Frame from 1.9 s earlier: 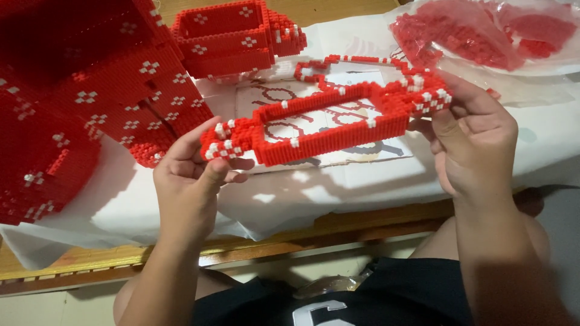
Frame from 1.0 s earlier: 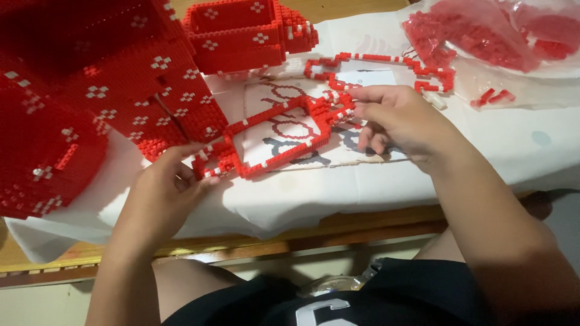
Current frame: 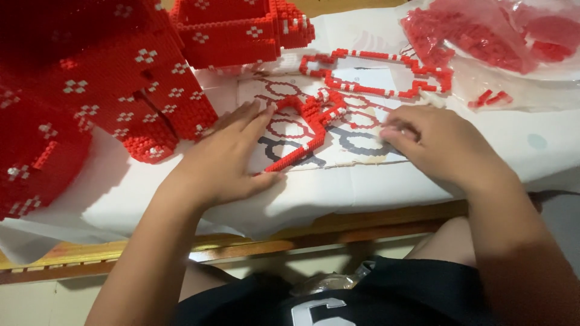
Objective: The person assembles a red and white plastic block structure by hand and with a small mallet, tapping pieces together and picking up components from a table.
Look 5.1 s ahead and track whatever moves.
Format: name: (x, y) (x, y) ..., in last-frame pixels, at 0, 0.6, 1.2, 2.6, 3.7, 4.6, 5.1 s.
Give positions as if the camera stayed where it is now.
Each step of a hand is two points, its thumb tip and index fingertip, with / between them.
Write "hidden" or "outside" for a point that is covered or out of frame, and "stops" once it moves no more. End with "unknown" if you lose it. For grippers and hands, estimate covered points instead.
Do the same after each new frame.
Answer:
thick red and white block frame: (275, 142) (272, 137) (276, 133) (281, 130) (281, 132) (266, 143) (263, 144)
small white mallet: (385, 129) (436, 119) (344, 119) (330, 141) (369, 109) (370, 126) (415, 101)
left hand: (279, 176)/(271, 108) (268, 147)/(256, 106) (271, 146)/(258, 105) (287, 148)/(273, 99) (286, 149)/(272, 98) (299, 156)/(292, 104) (299, 156)/(292, 104)
right hand: (385, 133)/(384, 136) (463, 145)/(482, 136) (379, 173)/(372, 172) (359, 181)/(350, 170) (394, 158)/(380, 158) (396, 175)/(380, 168) (406, 170)/(394, 164)

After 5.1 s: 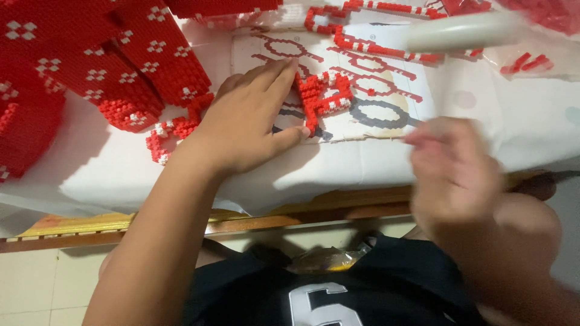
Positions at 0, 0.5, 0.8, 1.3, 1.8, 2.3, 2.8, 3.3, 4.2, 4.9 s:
thick red and white block frame: (260, 113) (259, 114) (259, 115) (259, 113) (258, 113) (272, 107) (295, 101) (279, 115) (287, 103) (287, 101)
small white mallet: (446, 63) (369, 75) (353, 111) (362, 105) (380, 96) (474, 65) (468, 69) (373, 113) (309, 129) (281, 127)
left hand: (302, 128)/(295, 66) (301, 130)/(295, 65) (303, 129)/(318, 72) (301, 128)/(317, 80) (305, 132)/(317, 78) (289, 129)/(331, 46) (333, 130)/(347, 50) (210, 178)/(209, 143) (230, 153)/(221, 148) (229, 152)/(223, 146)
right hand: (427, 148)/(413, 140) (399, 136)/(383, 136) (382, 150)/(388, 162) (396, 144)/(385, 146) (418, 139)/(399, 141) (492, 128)/(457, 135) (486, 128)/(454, 132) (405, 159)/(389, 168) (348, 179)/(333, 169) (320, 163)/(312, 163)

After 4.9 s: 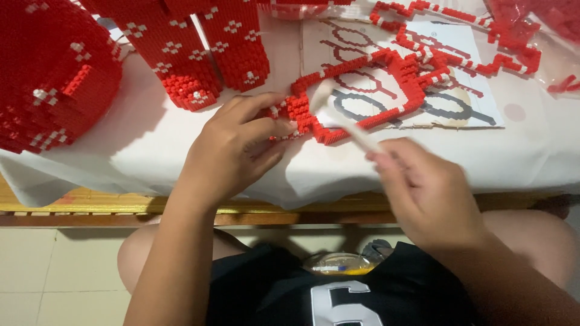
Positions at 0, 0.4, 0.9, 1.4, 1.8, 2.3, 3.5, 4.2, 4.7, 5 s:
thick red and white block frame: (358, 95) (357, 96) (357, 97) (350, 109) (349, 110) (347, 111) (354, 111) (348, 112) stops
small white mallet: (344, 120) (344, 116) (351, 142) (365, 79) (336, 72) (358, 44) (422, 35) (522, 72) (496, 88) (506, 94)
left hand: (289, 141)/(287, 133) (289, 142)/(286, 134) (289, 141)/(285, 135) (303, 156)/(295, 80) (299, 145)/(296, 91) (299, 145)/(295, 90) (298, 146)/(296, 91) (289, 147)/(284, 89) (292, 156)/(285, 93) (296, 158)/(288, 93)
right hand: (384, 159)/(370, 160) (379, 163)/(378, 161) (388, 180)/(381, 184) (406, 117)/(398, 134) (379, 109)/(364, 111) (401, 99)/(382, 103) (449, 94)/(444, 108) (544, 101)/(549, 97) (521, 109)/(529, 96) (539, 120)/(547, 111)

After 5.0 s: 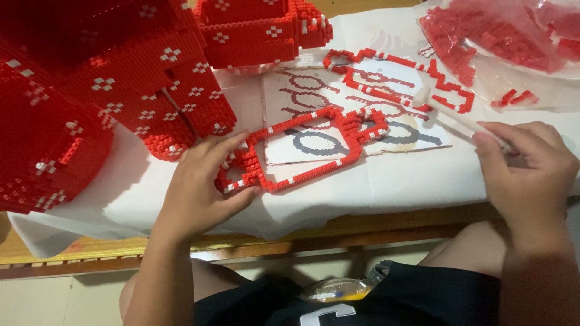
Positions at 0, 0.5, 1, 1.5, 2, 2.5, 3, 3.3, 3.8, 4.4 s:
thick red and white block frame: (304, 149) (302, 149) (300, 143) (301, 143) (303, 143) (303, 144) (303, 143) (301, 144) (301, 145) (320, 138)
small white mallet: (450, 112) (437, 131) (460, 90) (359, 85) (355, 110) (360, 114) (375, 118) (407, 93) (425, 99) (447, 135)
left hand: (261, 191)/(247, 136) (254, 186)/(246, 136) (290, 175)/(267, 110) (339, 161)/(308, 110) (339, 161)/(306, 116) (339, 161)/(309, 115) (337, 161)/(307, 116) (336, 162)/(306, 115) (332, 174)/(305, 110) (327, 184)/(319, 103)
right hand: (483, 132)/(488, 124) (471, 144)/(473, 138) (490, 135)/(482, 142) (392, 126)/(384, 123) (386, 136)/(384, 139) (396, 141)/(387, 140) (419, 148)/(407, 146) (435, 147)/(419, 143) (460, 135)/(448, 134) (487, 153)/(484, 137)

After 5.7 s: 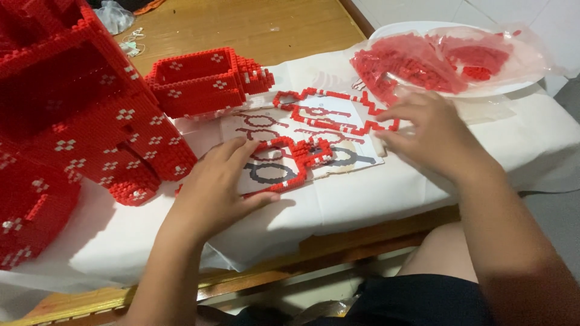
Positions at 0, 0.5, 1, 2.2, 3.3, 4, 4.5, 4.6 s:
thin red and white block frame: (333, 111) (328, 111) (336, 115) (250, 162) (258, 167) stops
left hand: (278, 199)/(258, 143) (226, 231)/(221, 205) (208, 222)/(206, 196) (199, 199)/(190, 173) stops
right hand: (379, 134)/(377, 120) (341, 129)/(347, 136) (358, 141)/(360, 136) (291, 172)/(286, 176) (327, 160)/(322, 135) (327, 158)/(322, 136) (320, 158)/(315, 136) (321, 158)/(316, 133)

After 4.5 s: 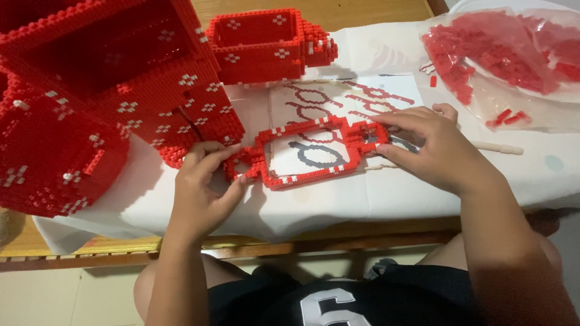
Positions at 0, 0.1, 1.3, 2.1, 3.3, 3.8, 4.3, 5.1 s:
thick red and white block frame: (306, 154) (308, 154) (308, 159) (310, 161) (301, 161) (301, 197) (211, 156) outside
thin red and white block frame: (306, 149) (307, 149) (306, 145) (308, 147) (416, 102) (379, 100) stops
left hand: (245, 178)/(238, 149) (244, 178)/(241, 148) (235, 187)/(238, 151) (247, 196)/(242, 154) (254, 196)/(240, 159) (185, 228)/(196, 183) unknown
right hand: (378, 150)/(373, 123) (379, 151)/(375, 121) (383, 152)/(361, 124) (375, 157)/(360, 120) (466, 135)/(486, 105) (419, 169)/(396, 158) (449, 90)/(414, 89) unknown

